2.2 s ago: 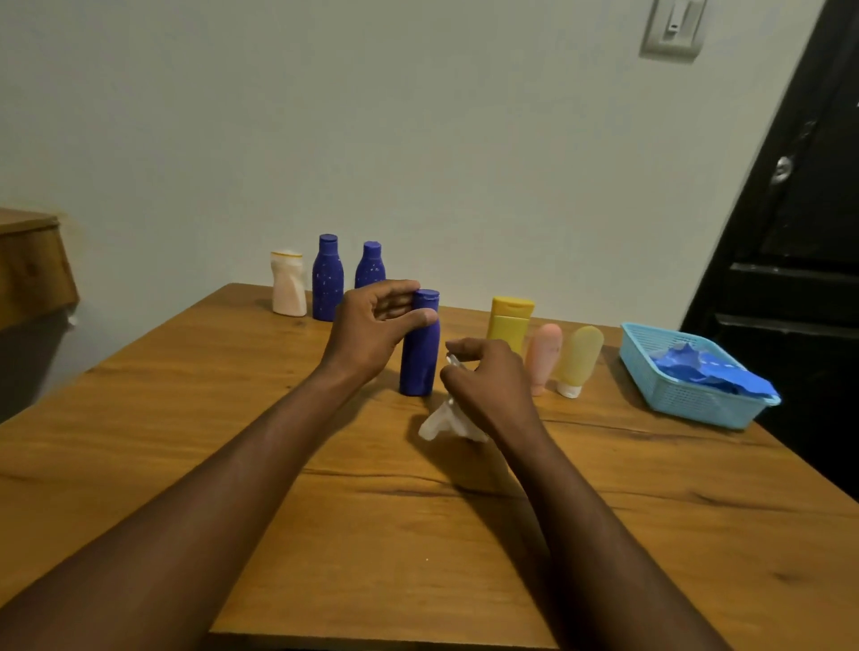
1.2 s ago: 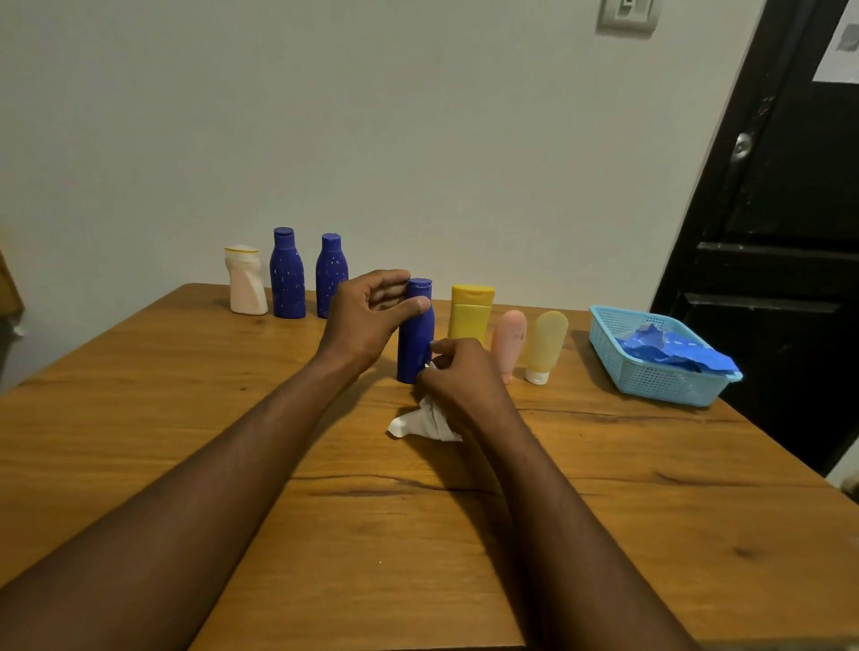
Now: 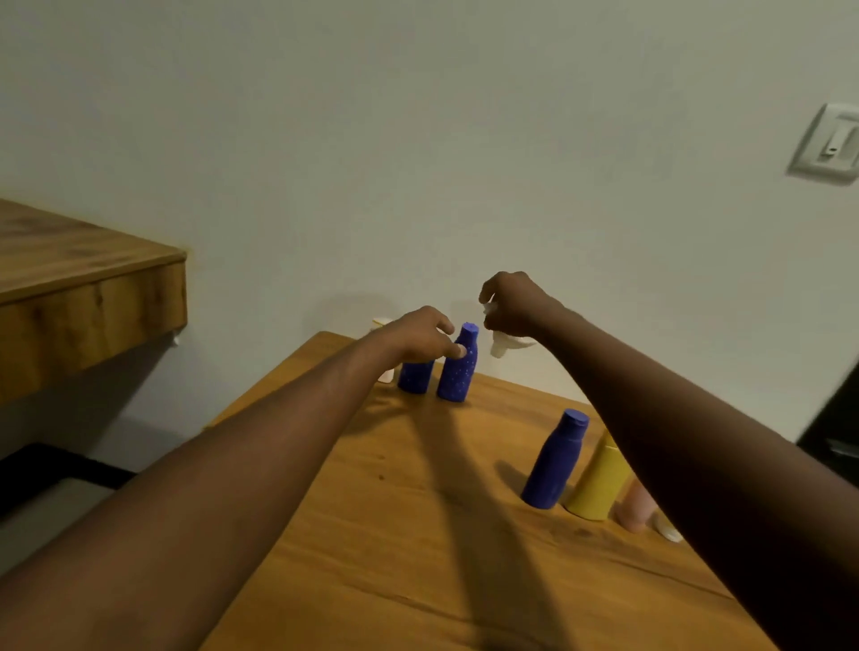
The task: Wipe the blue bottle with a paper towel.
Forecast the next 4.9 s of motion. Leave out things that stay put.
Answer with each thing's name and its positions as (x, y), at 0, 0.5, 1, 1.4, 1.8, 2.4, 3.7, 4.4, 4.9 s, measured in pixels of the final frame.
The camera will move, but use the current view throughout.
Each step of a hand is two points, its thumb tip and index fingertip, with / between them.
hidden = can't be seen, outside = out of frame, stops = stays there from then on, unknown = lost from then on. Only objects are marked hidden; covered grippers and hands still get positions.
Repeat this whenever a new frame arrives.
blue plastic bottle: (459, 365) (453, 368) (453, 380) (465, 483) (492, 561) (499, 544) (489, 501) (486, 509) (480, 500)
white paper towel: (507, 342) (485, 355) (494, 362) (518, 447) (546, 517) (562, 516) (506, 447) (497, 472) (483, 529)
left hand: (462, 353)/(452, 328) (439, 371)/(438, 375) (449, 359)/(438, 330) (485, 451)/(484, 426) (514, 515)/(511, 486) (522, 497)/(508, 423) (493, 429)/(488, 411) (485, 430)/(484, 423) (480, 430)/(477, 422)
right hand: (486, 320)/(483, 300) (465, 342)/(458, 329) (470, 346)/(459, 320) (479, 424)/(472, 387) (498, 482)/(490, 424) (549, 493)/(574, 431) (512, 453)/(509, 426) (506, 469)/(499, 453) (488, 520)/(476, 510)

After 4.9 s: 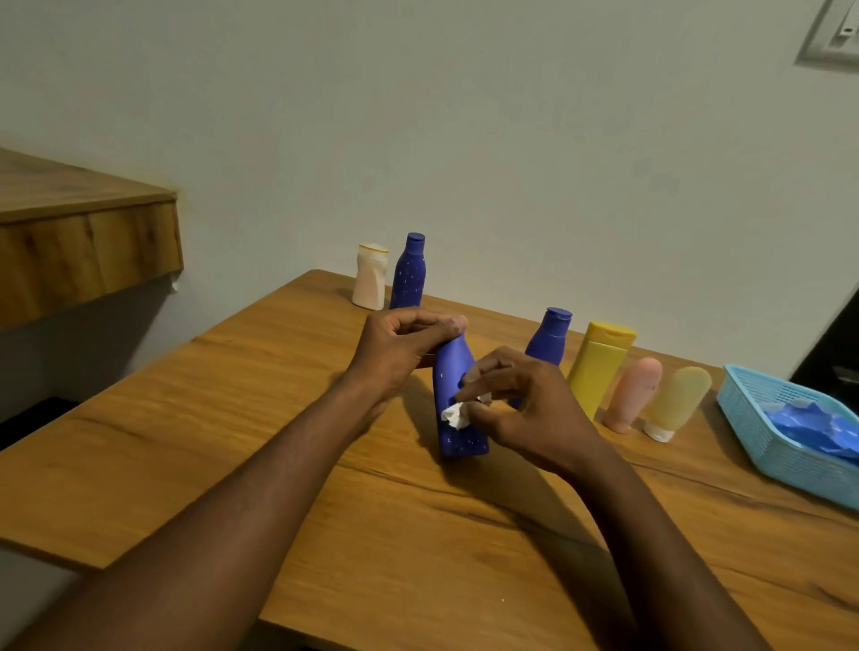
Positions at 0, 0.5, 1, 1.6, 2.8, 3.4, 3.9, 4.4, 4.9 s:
blue plastic bottle: (458, 391) (462, 400) (462, 392) (466, 385) (447, 389) (446, 386) (446, 390) (440, 387) (443, 384)
white paper towel: (459, 413) (451, 372) (469, 392) (474, 451) (450, 414) (467, 439) (498, 475) (467, 443) (454, 413)
left hand: (458, 324)/(456, 321) (463, 327)/(460, 323) (464, 325)/(459, 321) (461, 327)/(454, 323) (453, 323)/(442, 322) stops
right hand: (465, 406)/(452, 396) (465, 375)/(450, 356) (480, 387)/(470, 371) (473, 432)/(445, 420) (457, 407)/(446, 390) (462, 408)/(448, 399) (501, 454)/(479, 455) (476, 436)/(463, 427) (467, 406)/(455, 392)

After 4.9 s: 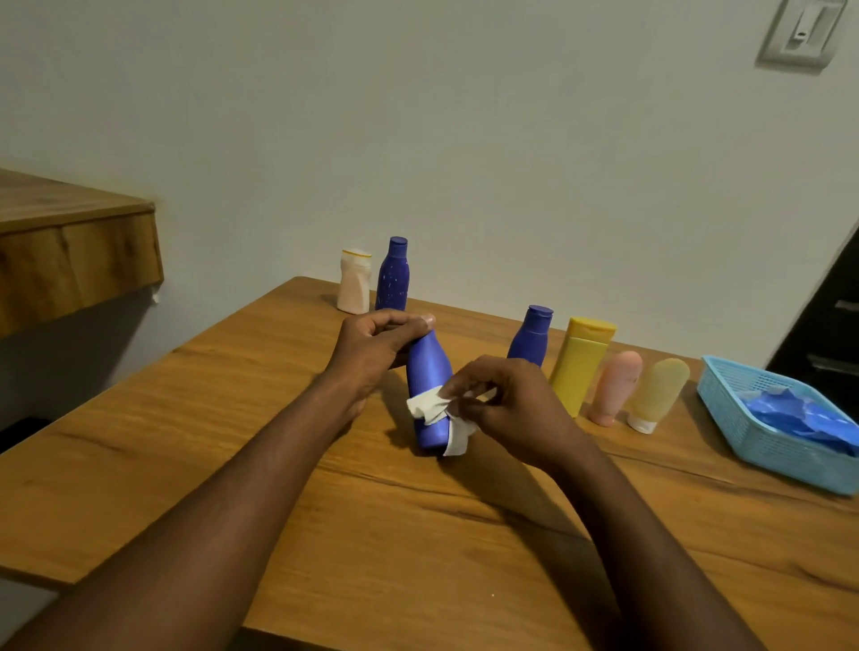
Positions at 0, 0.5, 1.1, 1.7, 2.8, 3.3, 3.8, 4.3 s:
blue plastic bottle: (429, 385) (435, 388) (433, 390) (433, 393) (431, 389) (455, 378) (455, 382) (442, 372)
white paper towel: (440, 413) (454, 417) (434, 429) (442, 396) (437, 437) (476, 359) (473, 362) (452, 383)
left hand: (429, 323)/(427, 321) (436, 324)/(437, 323) (443, 327)/(441, 327) (442, 326)/(438, 325) (446, 322)/(448, 319) (444, 311)/(453, 298) (452, 328)/(458, 302) (443, 320)/(450, 296)
right hand: (453, 405)/(440, 392) (467, 403)/(452, 393) (452, 412)/(425, 405) (462, 385)/(446, 381) (430, 430)/(411, 409) (478, 346)/(478, 331) (476, 359)/(472, 339) (463, 390)/(456, 375)

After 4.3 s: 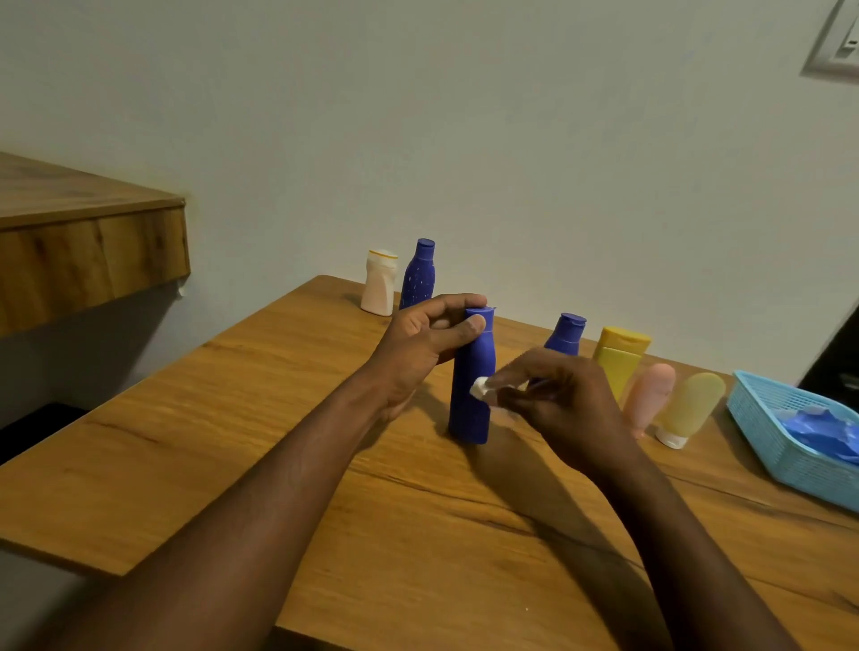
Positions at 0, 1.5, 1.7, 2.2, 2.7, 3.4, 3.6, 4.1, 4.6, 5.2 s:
blue plastic bottle: (472, 377) (465, 379) (474, 385) (475, 393) (469, 391) (472, 393) (483, 403) (482, 403) (477, 397) (479, 405)
white paper towel: (483, 389) (476, 409) (499, 369) (493, 378) (496, 370) (499, 381) (508, 355) (512, 374) (498, 456) (499, 369)
left hand: (476, 324)/(483, 301) (485, 326)/(487, 300) (484, 325)/(489, 305) (477, 329)/(489, 314) (477, 327)/(489, 313) (477, 329)/(487, 316) (487, 337)/(497, 324) (484, 336)/(494, 325) (479, 334)/(489, 324) (481, 339)/(493, 331)
right hand: (494, 396)/(488, 381) (476, 403)/(485, 390) (496, 362)/(503, 351) (497, 373)/(492, 358) (499, 370)/(495, 353) (501, 374)/(500, 362) (514, 355)/(512, 339) (513, 359)/(513, 347) (485, 444)/(474, 430) (509, 381)/(502, 368)

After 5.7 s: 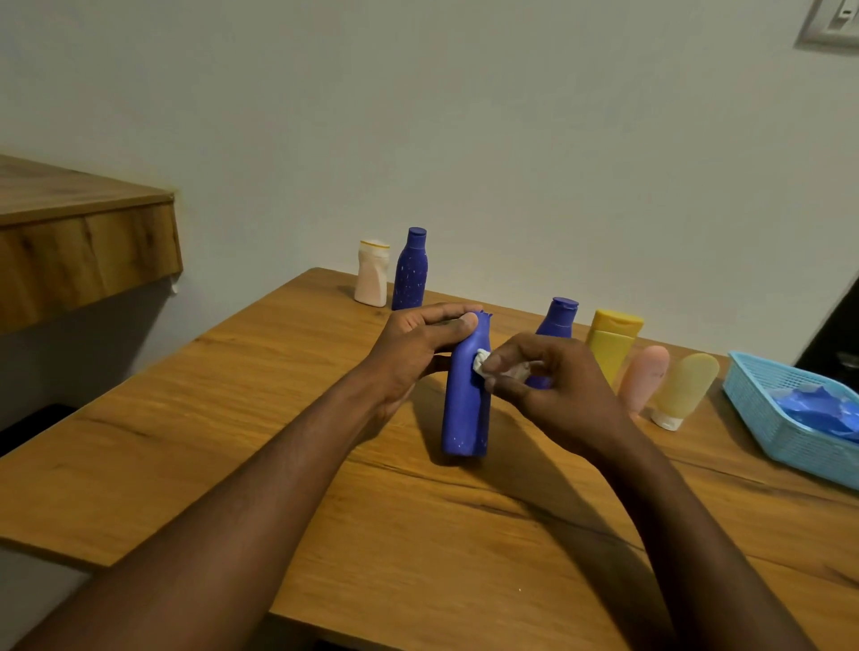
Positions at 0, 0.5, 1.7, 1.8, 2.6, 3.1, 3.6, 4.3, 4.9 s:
blue plastic bottle: (468, 385) (472, 388) (466, 374) (466, 374) (459, 370) (438, 370) stops
white paper towel: (486, 365) (486, 356) (458, 406) (463, 422) (467, 417) (440, 411) (454, 411) (458, 417) (459, 403)
left hand: (469, 321)/(480, 312) (471, 323)/(482, 312) (460, 317)/(466, 306) (461, 317)/(466, 306) (454, 309)/(460, 299) (426, 320)/(429, 313) (423, 324)/(424, 316) (420, 326)/(417, 318) (413, 322)/(409, 317)
right hand: (489, 379)/(484, 366) (499, 369)/(492, 357) (471, 415)/(451, 397) (475, 429)/(457, 412) (477, 425)/(467, 409) (454, 422)/(440, 411) (464, 420)/(456, 408) (465, 425)/(459, 412) (466, 414)/(461, 400)

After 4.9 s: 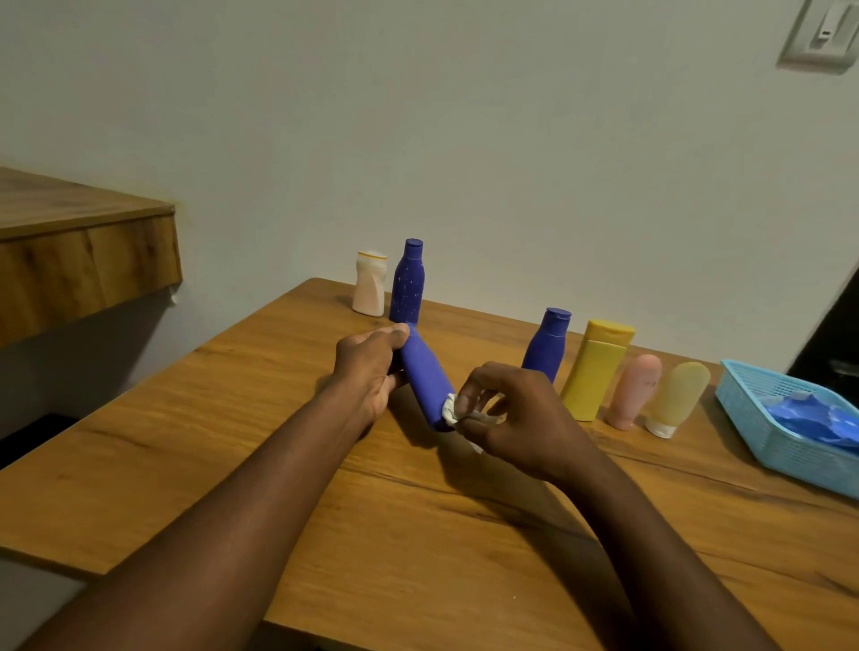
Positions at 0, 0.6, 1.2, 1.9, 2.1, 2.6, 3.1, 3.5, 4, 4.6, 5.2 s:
blue plastic bottle: (428, 378) (451, 388) (454, 386) (462, 389) (455, 373) (473, 399) (464, 386) (470, 389) (479, 393) (482, 391) (479, 380)
white paper towel: (452, 412) (464, 384) (465, 409) (488, 380) (484, 394) (508, 372) (495, 385) (504, 352) (522, 351) (510, 382) (505, 396)
left hand: (408, 333)/(404, 327) (444, 332)/(446, 327) (451, 329)/(457, 320) (465, 329)/(470, 313) (450, 315)/(454, 299) (474, 337)/(483, 322) (462, 325)/(467, 309) (483, 334)/(474, 302) (495, 344)/(490, 311) (499, 342)/(488, 316) (494, 336)/(468, 315)
right hand: (460, 423)/(455, 409) (477, 386)/(467, 379) (463, 390)/(470, 381) (496, 363)/(486, 351) (486, 379)/(473, 367) (515, 356)/(509, 338) (498, 371)/(492, 355) (520, 331)/(520, 310) (522, 328)/(513, 307) (512, 367)/(503, 351) (508, 372)/(505, 368)

